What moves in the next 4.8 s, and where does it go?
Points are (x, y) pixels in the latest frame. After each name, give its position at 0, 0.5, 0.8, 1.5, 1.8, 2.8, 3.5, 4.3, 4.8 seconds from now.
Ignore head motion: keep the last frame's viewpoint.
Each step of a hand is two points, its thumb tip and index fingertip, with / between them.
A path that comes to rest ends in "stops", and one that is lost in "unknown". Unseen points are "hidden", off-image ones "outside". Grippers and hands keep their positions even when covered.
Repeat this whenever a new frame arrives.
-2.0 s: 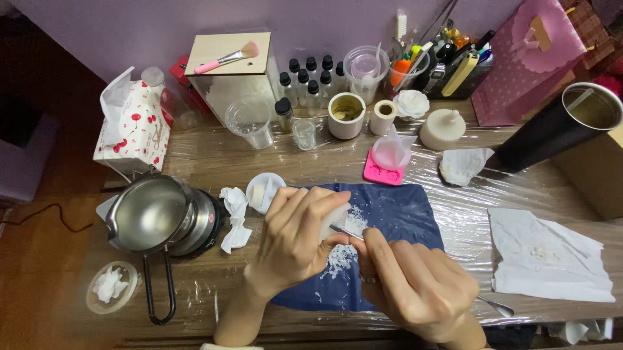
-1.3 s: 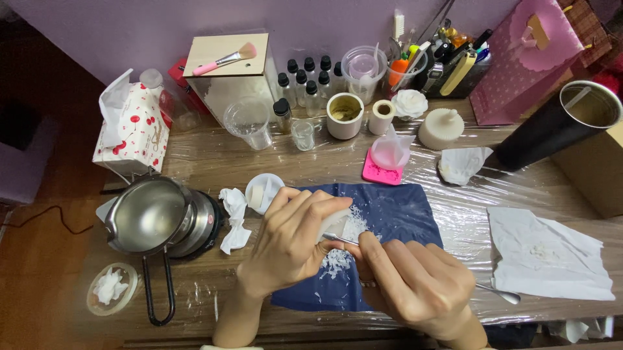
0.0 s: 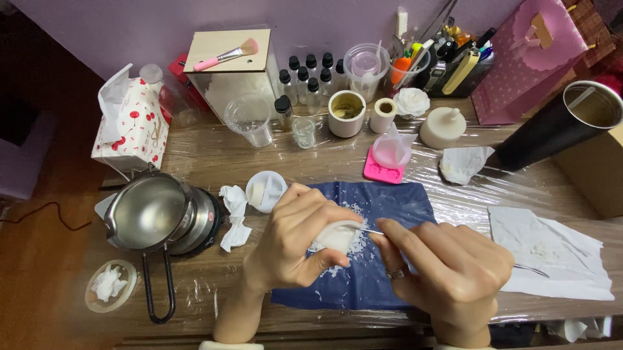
white wax wedge: (337, 237) (333, 252) (333, 256) (331, 263) (331, 264) (332, 267) stops
thin metal carving tool: (373, 231) (364, 246) (362, 250) (356, 254) (356, 255) (354, 261) stops
left hand: (348, 262)/(356, 222) (335, 277)/(354, 238) (337, 281)/(355, 244) (331, 290)/(351, 251) (334, 292)/(352, 253) (335, 295)/(352, 259) stops
right hand: (378, 230)/(383, 225) (369, 248)/(378, 242) (369, 252)/(375, 242) (365, 256)/(363, 241) (362, 254)/(362, 243) (360, 256)/(358, 247) (354, 264)/(359, 252) stops

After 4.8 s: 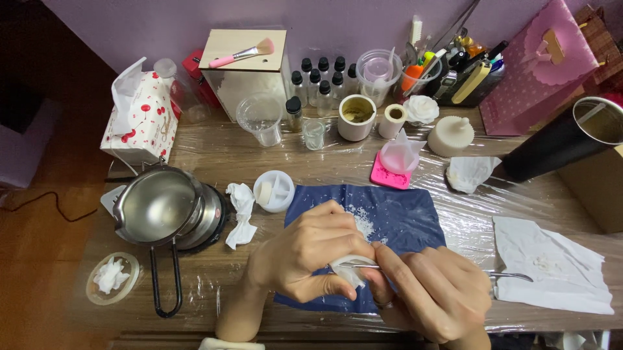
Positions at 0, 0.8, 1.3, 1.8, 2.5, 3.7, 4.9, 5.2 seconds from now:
white wax wedge: (350, 269) (345, 251) (340, 232) (340, 226) (341, 205) (335, 216) (321, 235) (319, 228)
thin metal carving tool: (372, 266) (403, 264) (418, 247) (407, 235) (366, 230) (361, 226) (355, 251) (353, 251)
left hand: (354, 295)/(367, 261) (348, 281)/(368, 243) (366, 255)/(353, 215) (370, 241)/(354, 202) (358, 237)/(358, 193) (358, 225)/(338, 202) (353, 258)/(328, 223) (353, 259)/(324, 218)
right hand: (368, 268)/(375, 249) (409, 260)/(401, 241) (390, 242)/(439, 255) (393, 229)/(417, 241) (384, 239)/(379, 225) (377, 236)/(375, 216) (393, 266)/(372, 237) (391, 264)/(369, 236)

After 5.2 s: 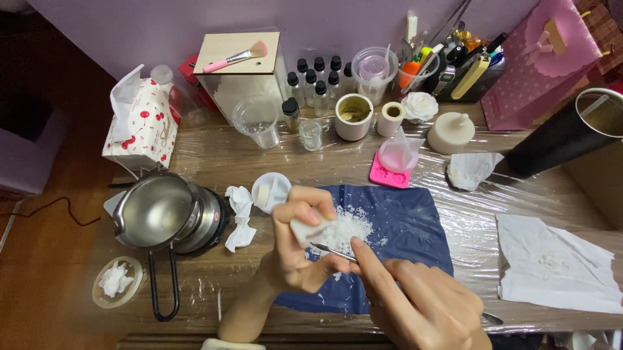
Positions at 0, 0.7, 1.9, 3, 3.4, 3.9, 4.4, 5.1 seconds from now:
white wax wedge: (308, 231) (299, 253) (298, 261) (286, 256) (299, 237) (303, 257) (302, 253) (306, 220)
thin metal carving tool: (342, 255) (334, 266) (333, 273) (343, 266) (337, 258) (337, 276) (339, 269) (350, 248)
left hand: (343, 262)/(313, 221) (336, 288)/(307, 241) (332, 288)/(304, 248) (315, 284)/(292, 245) (327, 276)/(305, 228) (329, 287)/(307, 241) (332, 283)/(304, 235) (325, 248)/(312, 211)
right hand: (380, 267)/(358, 239) (372, 281)/(347, 250) (370, 286)/(346, 253) (360, 273)/(357, 245) (360, 265)/(350, 240) (383, 287)/(353, 255) (388, 272)/(353, 249) (369, 256)/(361, 232)

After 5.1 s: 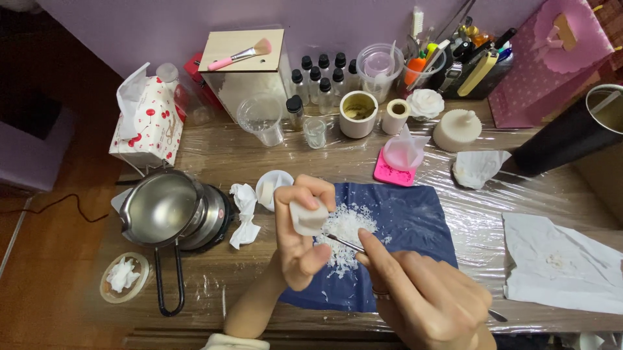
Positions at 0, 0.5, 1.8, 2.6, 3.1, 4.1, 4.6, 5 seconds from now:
white wax wedge: (309, 218) (306, 219) (320, 215) (331, 210) (336, 215) (323, 205) (318, 206) (325, 208)
thin metal carving tool: (352, 246) (369, 238) (385, 238) (381, 238) (377, 238) (353, 230) (328, 229) (336, 230)
left hand: (327, 245)/(315, 209) (343, 230)/(314, 215) (321, 209)/(338, 205) (335, 223)/(345, 201) (361, 245)/(336, 185) (359, 241)/(336, 180) (345, 232)/(331, 186) (350, 237)/(335, 190)
right hand: (371, 254)/(364, 230) (396, 245)/(384, 230) (407, 244)/(395, 236) (400, 245)/(386, 232) (388, 242)/(383, 232) (397, 254)/(360, 224) (357, 258)/(344, 233) (365, 263)/(350, 237)

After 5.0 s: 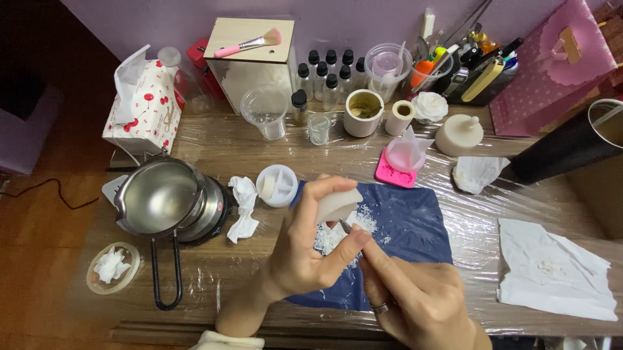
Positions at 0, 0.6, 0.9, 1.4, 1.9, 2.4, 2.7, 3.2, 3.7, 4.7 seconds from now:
white wax wedge: (338, 205) (348, 212) (350, 215) (336, 202) (350, 215) (356, 216) (357, 218) (352, 214) (341, 203) (360, 216)
thin metal carving tool: (347, 227) (352, 228) (353, 228) (353, 232) (354, 231) (357, 230) (357, 231) (354, 225) (354, 230) (363, 232)
left hand: (363, 235)/(349, 187) (368, 237)/(358, 194) (364, 240)/(360, 195) (368, 239)/(346, 181) (367, 243)/(356, 195) (366, 242)/(361, 197) (364, 243)/(362, 199) (365, 236)/(358, 194) (371, 244)/(346, 179) (374, 247)/(361, 197)
right hand: (374, 262)/(361, 236) (381, 265)/(367, 235) (389, 267)/(366, 235) (382, 271)/(371, 237) (394, 275)/(369, 237) (390, 269)/(369, 236) (379, 268)/(371, 238) (373, 259)/(372, 232) (379, 268)/(369, 237) (385, 269)/(381, 243)

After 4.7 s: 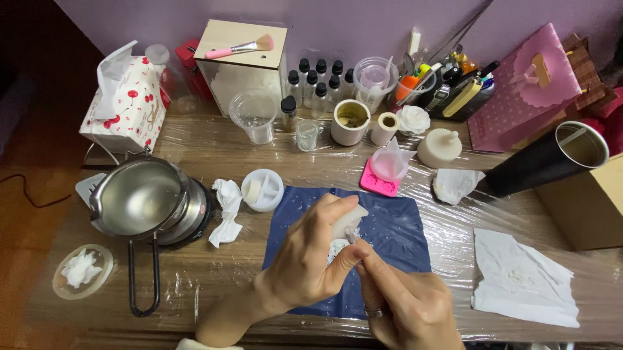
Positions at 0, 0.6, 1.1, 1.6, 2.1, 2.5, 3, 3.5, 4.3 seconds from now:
white wax wedge: (349, 222) (351, 225) (350, 226) (351, 227) (343, 224) (334, 212) (320, 213) (309, 204) (333, 215)
thin metal carving tool: (350, 238) (350, 240) (349, 239) (347, 239) (348, 231) (341, 219) (348, 228) (368, 240) (387, 255)
left hand: (361, 252)/(350, 203) (360, 251)/(355, 206) (358, 250)/(355, 205) (358, 248)/(356, 206) (355, 241)/(356, 206) (353, 235)/(342, 192) (320, 219)/(343, 204) (315, 211)/(330, 172) (340, 244)/(356, 191)
right hand: (370, 275)/(367, 249) (371, 276)/(366, 250) (366, 271)/(360, 246) (362, 267)/(358, 243) (361, 256)/(358, 236) (355, 246)/(353, 231) (357, 245)/(351, 226) (371, 235)/(373, 243) (371, 251)/(390, 252)

